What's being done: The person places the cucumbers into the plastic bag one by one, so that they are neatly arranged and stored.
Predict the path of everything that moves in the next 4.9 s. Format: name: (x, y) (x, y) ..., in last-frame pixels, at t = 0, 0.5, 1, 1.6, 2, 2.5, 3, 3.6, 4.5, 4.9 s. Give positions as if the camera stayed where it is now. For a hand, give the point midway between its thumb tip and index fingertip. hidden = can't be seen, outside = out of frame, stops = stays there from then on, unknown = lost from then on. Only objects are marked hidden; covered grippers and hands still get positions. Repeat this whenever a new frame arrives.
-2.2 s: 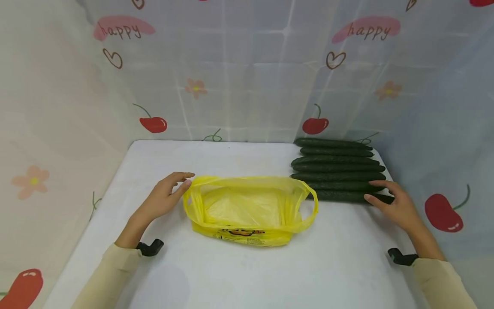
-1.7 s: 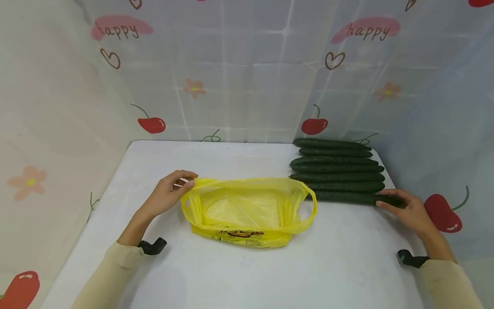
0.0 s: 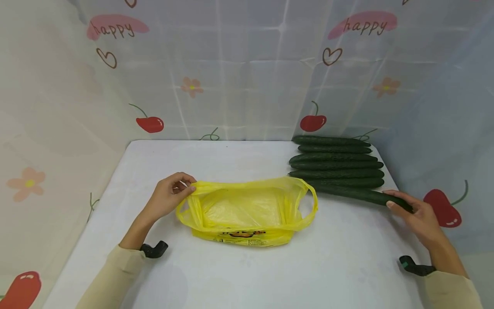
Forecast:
yellow plastic bag: (244, 212) (244, 212) (244, 212) (245, 211) (246, 212) (248, 212) (249, 211) (246, 208) (225, 209) (235, 205)
long green cucumber: (357, 194) (361, 186) (357, 180) (328, 181) (305, 182) (277, 187) (259, 187) (256, 185) (235, 200) (245, 200)
left hand: (197, 186) (197, 185) (198, 185) (199, 185) (200, 185) (204, 185) (206, 184) (208, 183) (197, 179) (189, 178)
right hand: (389, 197) (399, 193) (396, 188) (371, 182) (345, 179) (315, 181) (290, 184) (284, 181) (267, 201) (282, 194)

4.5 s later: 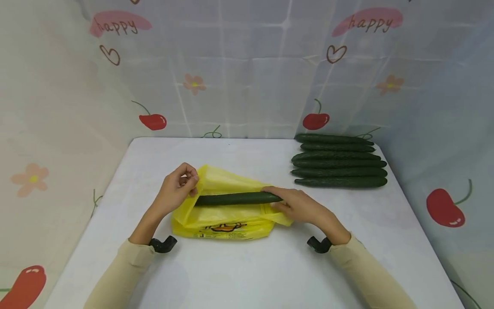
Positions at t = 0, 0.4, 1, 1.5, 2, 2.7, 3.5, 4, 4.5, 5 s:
yellow plastic bag: (228, 207) (237, 203) (244, 200) stops
long green cucumber: (238, 198) (248, 198) stops
left hand: (200, 177) (192, 176) (211, 183) (202, 186) (207, 193) (198, 182) (196, 190) stops
right hand: (269, 199) (284, 192) (286, 196) (273, 190) (269, 190) (334, 172) (360, 183) (358, 188) stops

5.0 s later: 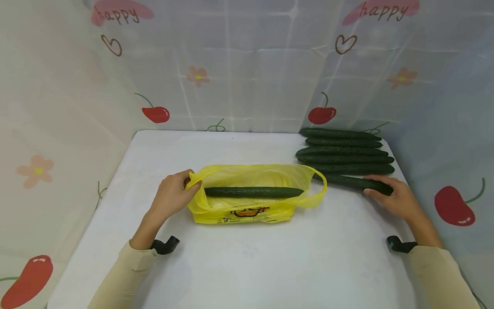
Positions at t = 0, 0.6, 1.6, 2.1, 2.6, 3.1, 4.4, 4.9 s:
long green cucumber: (351, 182) (356, 175) (323, 172) (299, 174) (268, 179) (248, 179) (244, 181) (244, 181)
right hand: (366, 184) (377, 180) (346, 174) (323, 175) (291, 178) (271, 177) (260, 178) (262, 179)

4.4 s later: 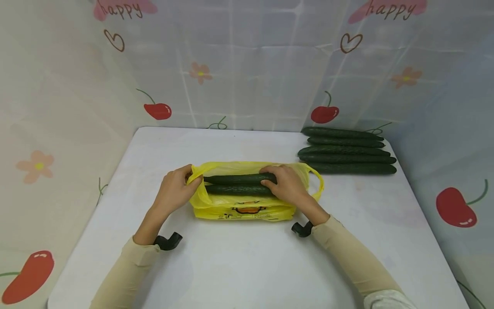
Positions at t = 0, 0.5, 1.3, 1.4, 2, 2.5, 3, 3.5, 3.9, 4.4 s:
long green cucumber: (348, 168) (348, 168) (348, 168) (348, 168) (346, 169) (347, 175) (347, 174) (346, 176) (352, 175) (362, 172)
left hand: (200, 180) (201, 181) (202, 180) (202, 180) (204, 179) (205, 180) (205, 180) (198, 196) (202, 198) (204, 191)
right hand: (262, 177) (264, 178) (315, 163) (332, 160) (368, 170) (365, 176) (364, 175) (367, 177) (377, 181) (385, 179)

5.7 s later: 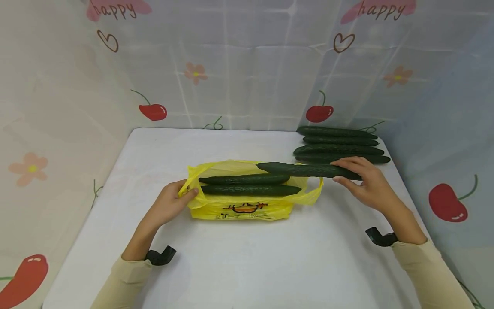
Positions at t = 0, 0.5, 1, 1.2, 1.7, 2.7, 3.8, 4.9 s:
long green cucumber: (310, 170) (287, 173) (261, 180) (254, 183) (244, 187) (241, 196) (249, 202) (253, 202)
right hand: (336, 174) (314, 175) (293, 180) (286, 182) (269, 184) (260, 199) (263, 205) (321, 170)

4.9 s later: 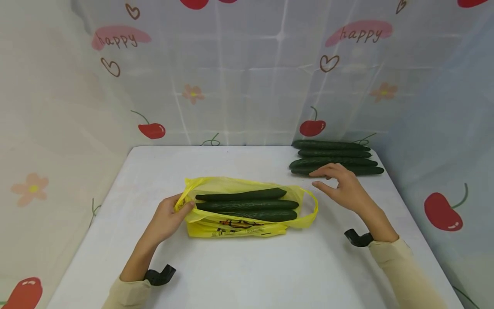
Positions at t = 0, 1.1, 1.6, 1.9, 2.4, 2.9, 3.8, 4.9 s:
long green cucumber: (337, 170) (336, 171) (338, 174) (338, 174) (339, 175) (340, 176) (330, 179) (285, 187)
right hand: (315, 181) (348, 171) (349, 175) (347, 174) (347, 174) (349, 176) (347, 183) (305, 190)

